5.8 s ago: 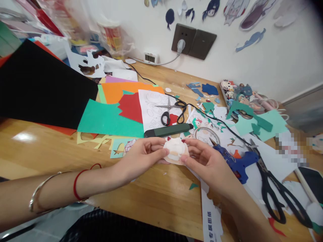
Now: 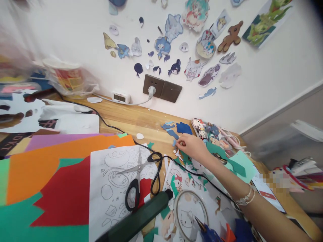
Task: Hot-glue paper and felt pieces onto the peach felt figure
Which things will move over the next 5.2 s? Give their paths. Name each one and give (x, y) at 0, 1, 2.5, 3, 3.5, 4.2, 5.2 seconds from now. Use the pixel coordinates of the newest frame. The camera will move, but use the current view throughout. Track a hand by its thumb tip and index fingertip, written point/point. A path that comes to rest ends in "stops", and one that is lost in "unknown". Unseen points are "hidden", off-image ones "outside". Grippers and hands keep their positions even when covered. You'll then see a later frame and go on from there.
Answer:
tiny white paper piece: hidden (184, 143) (188, 136) (188, 137) (186, 144) hidden hidden
right hand: (177, 144)/(179, 143) (185, 140)/(185, 140) (187, 139)/(188, 136) (190, 136)/(191, 136) (191, 150)/(189, 146) unknown

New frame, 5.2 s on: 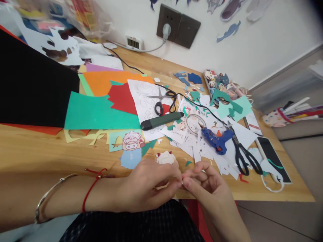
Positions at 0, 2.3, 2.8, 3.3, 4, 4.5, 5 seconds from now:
blue hot glue gun: (216, 141) hidden (222, 157) (216, 158) (221, 161) (251, 143) (285, 123)
tiny white paper piece: (182, 182) (175, 139) (173, 137) (173, 138) (172, 139) (172, 138) (171, 136)
left hand: (177, 183)/(178, 187) (176, 135)/(173, 143) (174, 133)/(171, 141) (173, 133)/(171, 142) stops

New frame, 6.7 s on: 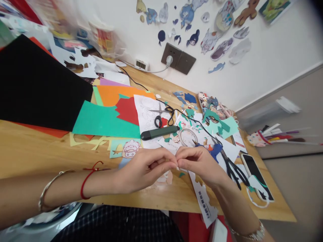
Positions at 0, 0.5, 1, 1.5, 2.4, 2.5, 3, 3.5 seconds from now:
peach felt figure: (165, 177) (165, 177) (165, 177) (165, 177) (161, 171) (161, 172) (163, 174) (163, 174)
tiny white paper piece: (178, 167) (176, 173) (175, 166) (183, 162) (167, 168) (167, 167) (168, 166) (165, 167)
left hand: (174, 164)/(175, 167) (175, 169)/(166, 168) (174, 162)/(161, 161) (175, 207)/(174, 200) (167, 210)/(173, 197) (167, 211)/(173, 198) (168, 210)/(173, 198) (168, 213)/(174, 198)
right hand: (176, 164)/(176, 165) (173, 170)/(173, 170) (176, 167)/(177, 169) (184, 160)/(186, 166) (171, 167)/(172, 171) (171, 166)/(171, 171) (171, 164)/(170, 168) (174, 171)/(177, 176)

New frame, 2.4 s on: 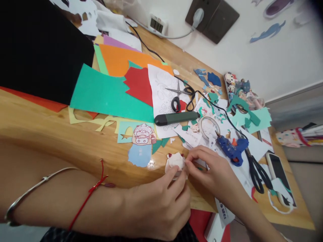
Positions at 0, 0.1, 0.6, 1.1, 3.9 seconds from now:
peach felt figure: (175, 163) (175, 163) (176, 165) (174, 164) (158, 160)
right hand: (190, 161)/(190, 166) (189, 160)/(189, 166) (191, 158)/(188, 162) (195, 167)/(198, 174) unknown

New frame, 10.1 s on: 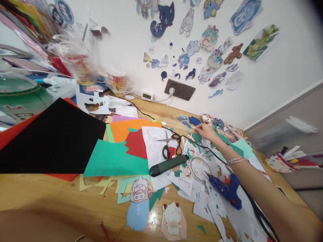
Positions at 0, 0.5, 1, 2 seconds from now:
small red felt piece: (194, 128) (192, 208) outside (183, 230)
right hand: (194, 128)/(194, 126) (194, 201)/(186, 198) unknown

